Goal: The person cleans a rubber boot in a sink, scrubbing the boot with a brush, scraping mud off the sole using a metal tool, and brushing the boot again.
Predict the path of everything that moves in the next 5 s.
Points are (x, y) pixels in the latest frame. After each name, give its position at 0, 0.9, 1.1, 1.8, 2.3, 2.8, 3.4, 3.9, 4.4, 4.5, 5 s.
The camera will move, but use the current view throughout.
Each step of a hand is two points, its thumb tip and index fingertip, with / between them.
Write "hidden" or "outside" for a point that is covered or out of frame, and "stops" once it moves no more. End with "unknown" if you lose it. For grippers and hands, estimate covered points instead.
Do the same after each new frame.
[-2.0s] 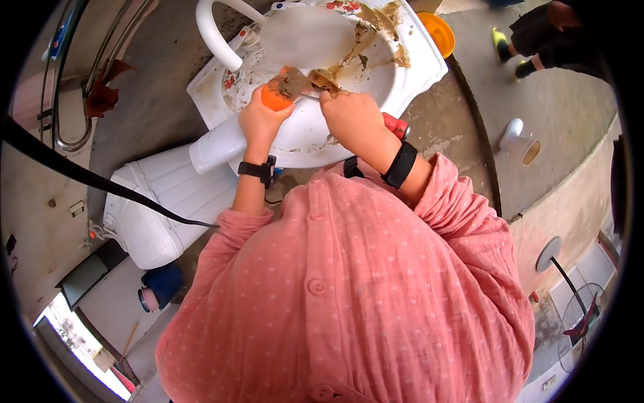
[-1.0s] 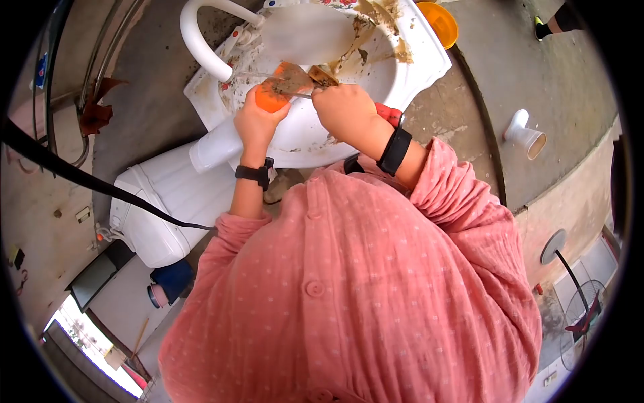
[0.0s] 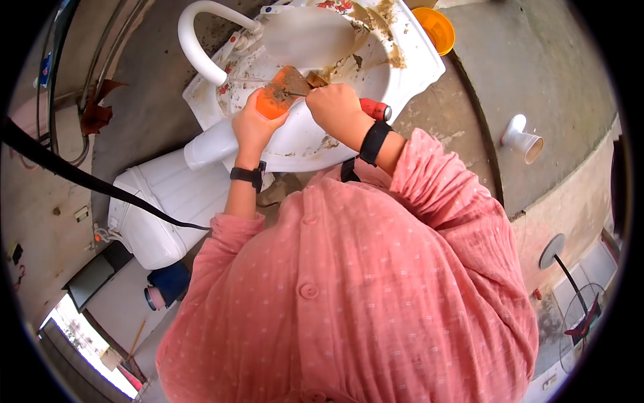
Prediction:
red-handled metal scraping tool: (338, 101) (343, 107) (337, 99) (337, 104) (344, 103) (352, 101) (365, 89) (349, 96) (363, 86) (350, 96) (349, 101)
left hand: (287, 114)/(263, 93) (282, 106)/(260, 84) (280, 103)/(259, 81) (275, 103)/(259, 77) (279, 106)/(261, 81) (282, 113)/(264, 87) (284, 116)/(266, 88) (282, 112)/(264, 86) (285, 114)/(266, 87) stops
right hand: (320, 105)/(323, 109) (330, 107)/(325, 105) (321, 100)/(317, 98) (312, 102)/(312, 105) (319, 102)/(320, 101) (339, 100)/(336, 100) (348, 95)/(350, 98) (331, 100)/(332, 104) (341, 91)/(344, 94) (334, 96)/(336, 100) (331, 104)/(331, 107)

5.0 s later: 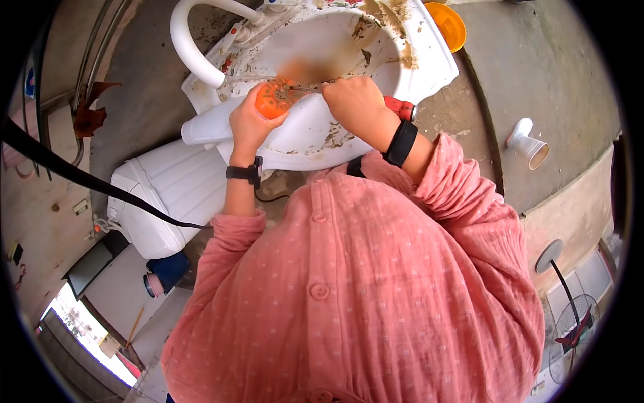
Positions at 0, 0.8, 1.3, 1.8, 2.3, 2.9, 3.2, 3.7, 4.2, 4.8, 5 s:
red-handled metal scraping tool: (354, 99) (351, 97) (352, 90) (362, 104) (355, 113) (345, 106) (348, 97) (393, 41) (388, 11) (400, 18) (400, 18)
left hand: (285, 113)/(265, 84) (285, 110)/(264, 84) (284, 109)/(262, 83) (288, 116)/(267, 89) (281, 100)/(257, 83) (282, 104)/(259, 82) (283, 104)/(258, 81) (285, 104)/(259, 80) (286, 106)/(260, 83) (286, 99)/(260, 78) (286, 99)/(261, 79)
right hand: (335, 101)/(335, 104) (335, 94)/(334, 93) (335, 85)/(334, 85) (344, 103)/(344, 104) (344, 113)/(341, 109) (331, 98)/(328, 96) (329, 93)/(330, 93) (393, 58)/(392, 47) (392, 16)/(393, 11) (343, 108)/(340, 85) (343, 99)/(342, 74)

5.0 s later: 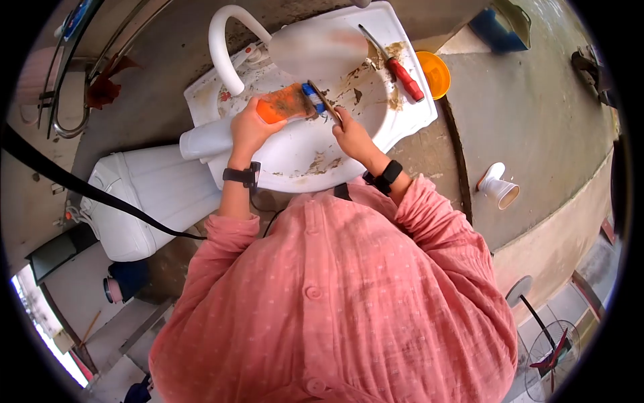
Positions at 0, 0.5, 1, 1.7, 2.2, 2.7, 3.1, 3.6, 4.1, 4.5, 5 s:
white rubber boot with orange sole: (269, 110) (268, 116) (266, 115) (262, 115) (264, 114) (258, 115) (257, 141) (257, 148) (256, 147) (249, 140) (248, 139)
wooden scrub brush with blue bristles: (325, 104) (298, 111) (315, 106) (316, 107) (308, 115) (308, 107) (305, 121) (304, 104) (309, 118) (305, 117) (295, 107)
left hand: (284, 122)/(265, 99) (285, 124)/(265, 104) (284, 124)/(261, 101) (281, 125)/(259, 101) (280, 126)/(261, 101) (273, 125)/(256, 104) (272, 149)/(252, 131) (271, 160)/(251, 136) (268, 162)/(251, 140) (260, 152)/(246, 135) (251, 152)/(243, 134)
right hand: (333, 130)/(335, 108) (319, 145)/(313, 123) (325, 133)/(321, 116) (334, 135)/(326, 118) (326, 136)/(322, 121) (310, 133)/(312, 115) (311, 142)/(313, 134) (306, 126)/(308, 118) (313, 138)/(316, 132) (314, 136)/(316, 127) (304, 128)/(304, 118)

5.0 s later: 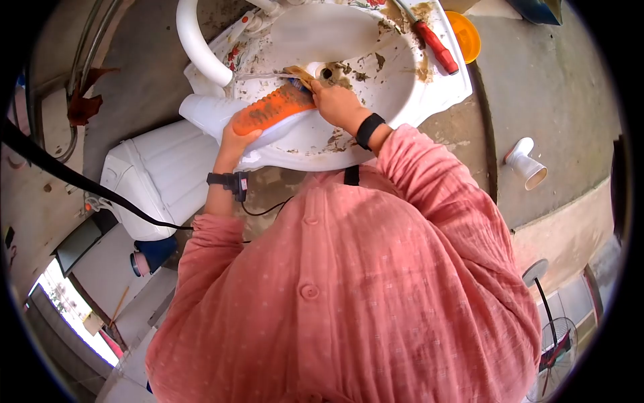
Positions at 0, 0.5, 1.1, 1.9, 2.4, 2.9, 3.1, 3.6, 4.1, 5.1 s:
white rubber boot with orange sole: (257, 116) (256, 102) (260, 104) (258, 95) (260, 93) (260, 96) (261, 95) (267, 101) (266, 101) (272, 84)
wooden scrub brush with blue bristles: (306, 80) (309, 73) (343, 94) (333, 85) (324, 82) (321, 74) (323, 87) (323, 79) (321, 70) (335, 90)
left hand: (261, 131)/(251, 110) (264, 115)/(254, 92) (260, 116)/(249, 96) (261, 101)/(251, 87) (266, 99)/(255, 83) (271, 107)/(256, 85) (275, 106)/(260, 80) (281, 115)/(266, 84) (281, 118)/(266, 86) (284, 99)/(276, 71)
right hand: (319, 101)/(319, 89) (322, 98)/(322, 83) (356, 116)/(357, 111) (345, 103)/(346, 97) (339, 101)/(338, 90) (331, 89)/(333, 82) (337, 104)/(338, 94) (334, 95)/(330, 82) (334, 84)/(331, 68) (354, 118)/(348, 102)

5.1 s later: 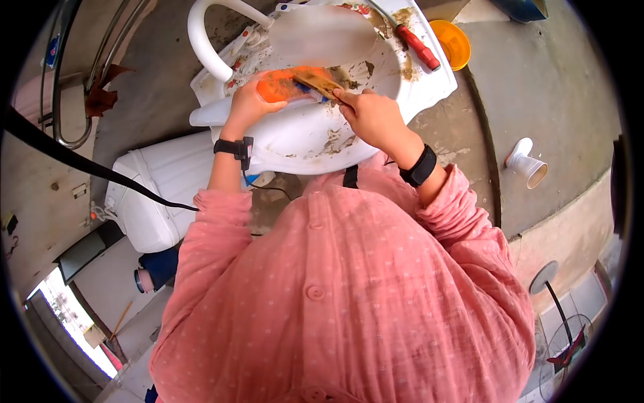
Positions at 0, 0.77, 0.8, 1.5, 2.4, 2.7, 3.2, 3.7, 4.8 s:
white rubber boot with orange sole: (270, 91) (268, 92) (269, 93) (269, 102) (263, 86) (263, 95) (264, 97) (263, 101) (253, 129)
wooden scrub brush with blue bristles: (323, 88) (309, 74) (308, 74) (316, 81) (301, 86) (288, 71) (299, 78) (304, 92) (317, 87)
left hand: (281, 104)/(273, 79) (286, 106)/(273, 82) (285, 105)/(272, 81) (282, 113)/(267, 90) (280, 93)/(269, 80) (281, 102)/(268, 86) (282, 106)/(268, 86) (282, 110)/(266, 90) (261, 145)/(242, 126)
right hand: (341, 111)/(336, 99) (324, 99)/(319, 80) (324, 102)/(318, 84) (321, 112)/(320, 92) (320, 117)/(318, 93) (308, 97)/(306, 78) (316, 107)/(314, 86) (323, 114)/(320, 95) (321, 106)/(324, 92)

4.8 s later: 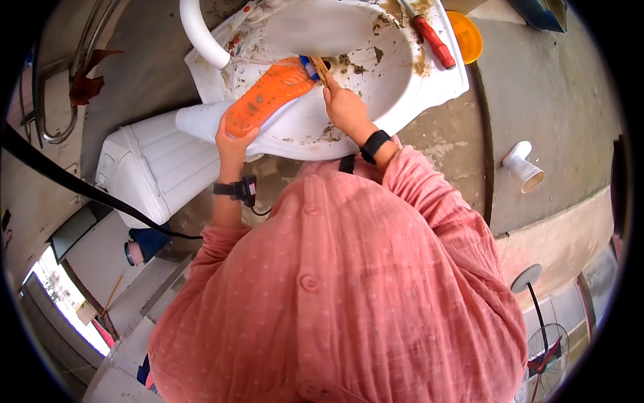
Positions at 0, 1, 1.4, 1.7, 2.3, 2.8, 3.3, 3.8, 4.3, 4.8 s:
white rubber boot with orange sole: (250, 111) (251, 112) (251, 110) (251, 105) (257, 85) (260, 87) (260, 86) (271, 78) stops
wooden scrub brush with blue bristles: (321, 71) (321, 89) (313, 81) (312, 80) (306, 62) (322, 70) (294, 81) (285, 59) (266, 54) (302, 69)
left hand: (257, 129)/(238, 108) (258, 128)/(243, 106) (260, 125)/(245, 100) (259, 120)/(244, 94) (264, 103)/(255, 71) (267, 103)/(257, 73) (275, 100)/(263, 71) (285, 94)/(274, 65) (282, 96)/(274, 67) (284, 89)/(278, 60)
right hand: (324, 92)/(328, 76) (331, 104)/(336, 100) (322, 95)/(323, 90) (323, 94)/(327, 92) (314, 87)/(316, 72) (326, 94)/(326, 72) (309, 120)/(307, 90) (305, 101)/(299, 70) (309, 92)/(292, 64) (336, 100)/(320, 74)

